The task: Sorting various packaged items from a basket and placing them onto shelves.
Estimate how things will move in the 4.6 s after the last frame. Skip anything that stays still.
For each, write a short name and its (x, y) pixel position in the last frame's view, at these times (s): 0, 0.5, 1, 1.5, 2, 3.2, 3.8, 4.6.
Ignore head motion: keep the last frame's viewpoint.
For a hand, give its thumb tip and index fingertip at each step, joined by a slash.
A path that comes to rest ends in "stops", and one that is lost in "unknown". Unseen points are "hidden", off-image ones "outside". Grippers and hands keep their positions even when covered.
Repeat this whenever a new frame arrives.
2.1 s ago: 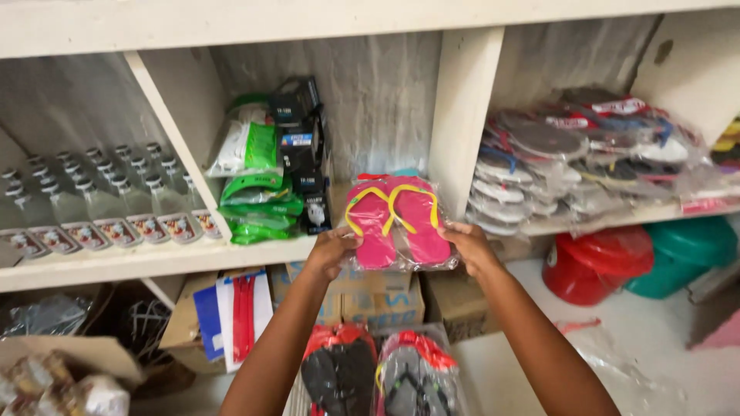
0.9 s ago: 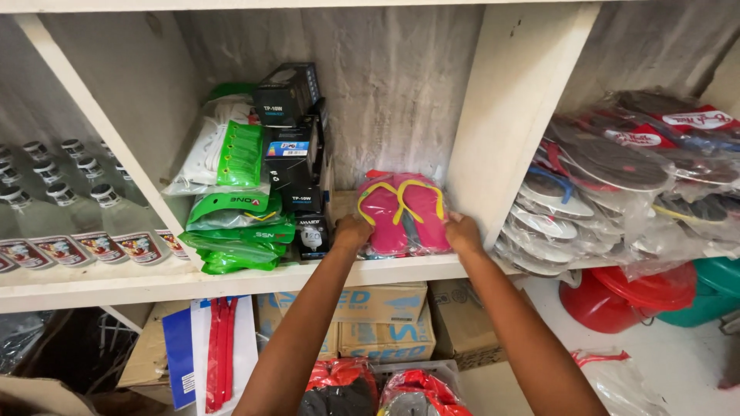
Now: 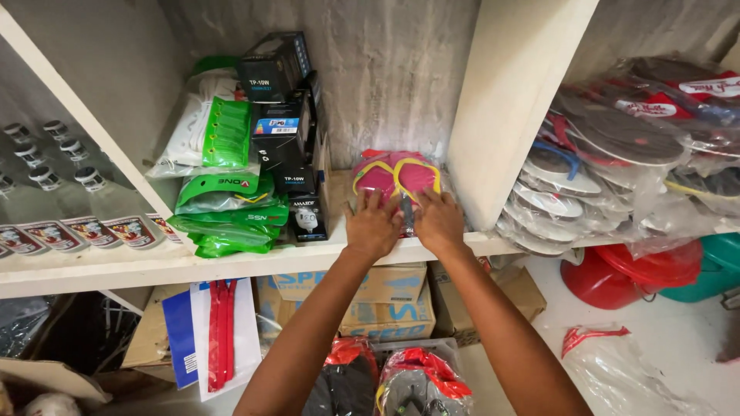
bagged pink flip-flops with yellow straps: (398, 191) (392, 222) stops
bagged grey flip-flops with black straps: (421, 391) (421, 391) (421, 391) outside outside outside outside outside
left hand: (400, 213)/(395, 190) (395, 239)/(393, 210) outside outside outside outside outside outside
right hand: (416, 210)/(418, 191) (438, 227)/(437, 204) outside (445, 407)/(447, 370) (444, 396)/(449, 381) outside outside outside

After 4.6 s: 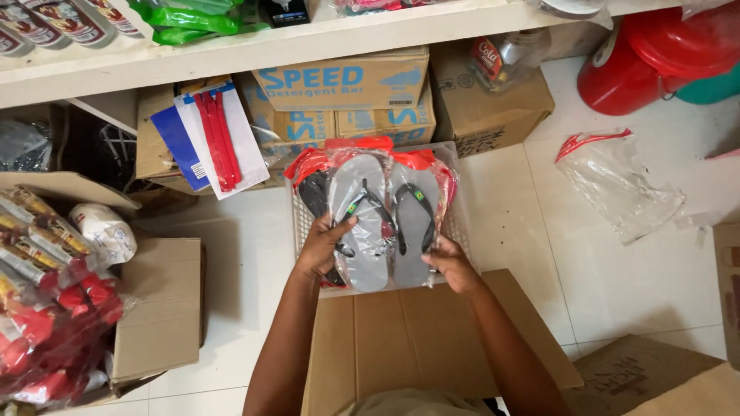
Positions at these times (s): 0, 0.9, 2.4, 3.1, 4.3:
bagged grey flip-flops with black straps: (385, 217) (372, 232) outside outside outside
left hand: (354, 221)/(356, 210) (350, 266)/(333, 228) outside outside outside
right hand: (427, 254)/(422, 230) (417, 267)/(421, 231) outside outside (451, 3)/outside

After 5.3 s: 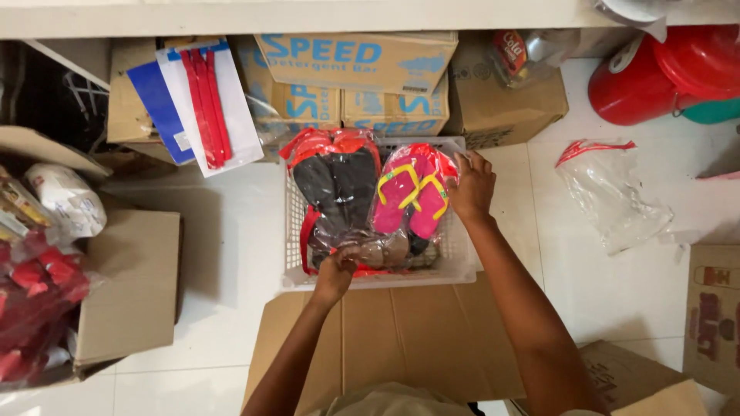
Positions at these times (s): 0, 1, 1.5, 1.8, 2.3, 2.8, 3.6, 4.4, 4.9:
bagged pink flip-flops with yellow straps: (413, 194) (406, 238) (410, 234) (391, 233) (381, 235) (384, 227) (421, 162) outside outside
left hand: (351, 262)/(359, 250) (360, 259)/(342, 212) (366, 269)/(369, 238) (356, 270)/(357, 244) (348, 275)/(341, 242) (344, 273)/(340, 237) (344, 207)/(341, 167) outside outside
right hand: (446, 180)/(458, 154) (435, 241)/(448, 233) (464, 182)/(464, 170) (443, 201)/(422, 204) (418, 275)/(419, 245) (432, 267)/(431, 237) (478, 200)/(475, 176) outside outside

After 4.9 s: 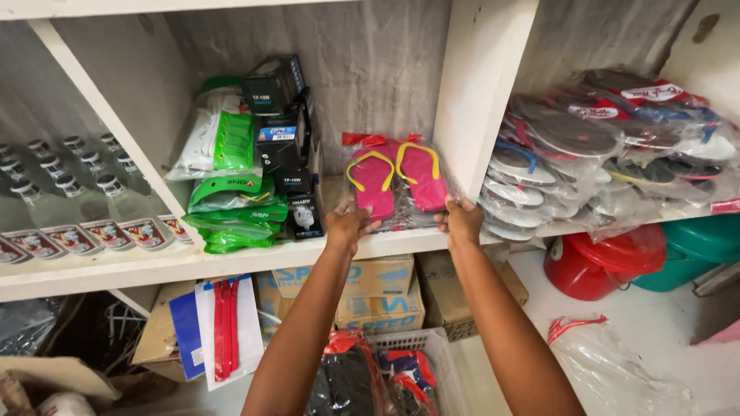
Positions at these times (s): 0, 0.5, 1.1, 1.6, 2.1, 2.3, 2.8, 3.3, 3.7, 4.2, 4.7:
bagged pink flip-flops with yellow straps: (397, 180) (400, 180) (391, 196) hidden hidden hidden hidden hidden hidden hidden (382, 215)
bagged black flip-flops: (346, 377) (346, 377) (346, 377) (346, 377) (346, 377) (296, 399) (289, 405) outside outside outside outside
left hand: (369, 209)/(360, 199) (372, 204)/(355, 198) (367, 210)/(353, 201) (328, 378)/(326, 362) outside outside outside outside outside outside outside
right hand: (447, 198)/(445, 199) (443, 209)/(459, 194) (421, 219)/(434, 204) (420, 355)/(418, 340) (367, 398)/(361, 370) (343, 372)/(337, 339) (332, 385)/(335, 355) outside outside outside/(389, 413) outside

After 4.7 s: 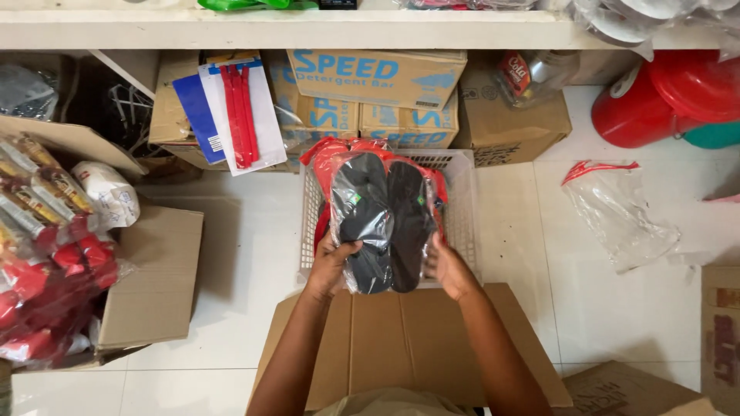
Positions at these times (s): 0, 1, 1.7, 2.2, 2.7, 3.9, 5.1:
bagged black flip-flops: (383, 223) (375, 247) (370, 254) (390, 218) (479, 11) outside outside
left hand: (359, 244)/(356, 222) (358, 282)/(346, 247) (348, 283)/(342, 266) (355, 255)/(352, 233) (398, 82)/(394, 57) outside (375, 16)/outside
right hand: (435, 235)/(422, 237) (405, 274)/(406, 251) (408, 282)/(407, 268) (434, 253)/(432, 234) (520, 86)/(522, 57) outside outside

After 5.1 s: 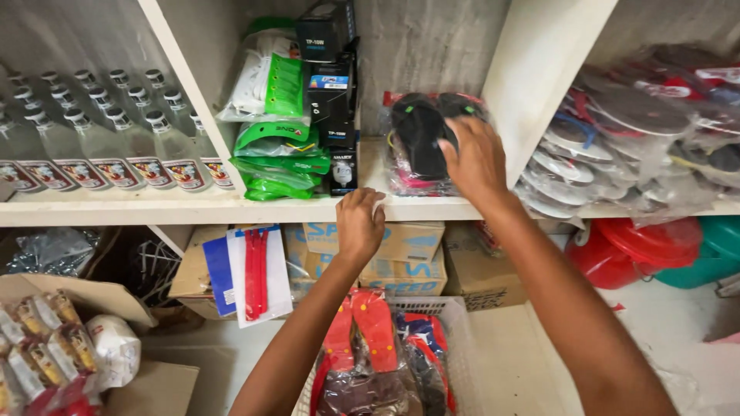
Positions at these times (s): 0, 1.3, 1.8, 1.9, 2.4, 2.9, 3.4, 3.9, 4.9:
bagged black flip-flops: (436, 136) (410, 94) stops
black TP-10W light bulb box: (326, 30) (363, 23) (387, 77) (386, 82) (387, 79) (382, 90) (377, 122) (376, 119) (376, 128)
black light bulb box with blue label: (331, 89) (331, 89) (331, 89) (331, 89) (331, 89) (331, 89) (331, 89) (331, 89) (374, 68)
left hand: (381, 207)/(381, 195) (375, 232)/(386, 223) (389, 233)/(400, 224) (387, 233)/(398, 225) (400, 152)/(380, 155) (411, 152)/(399, 137) (410, 149)/(398, 136) (401, 144)/(388, 143) (391, 157)/(372, 152)
right hand: (441, 143)/(448, 119) (382, 42)/(375, 10) (393, 92)/(398, 49) (391, 94)/(397, 51) (397, 91)/(397, 56) (393, 97)/(391, 64) (382, 128)/(382, 97) (387, 131)/(380, 94) (388, 92)/(374, 35)

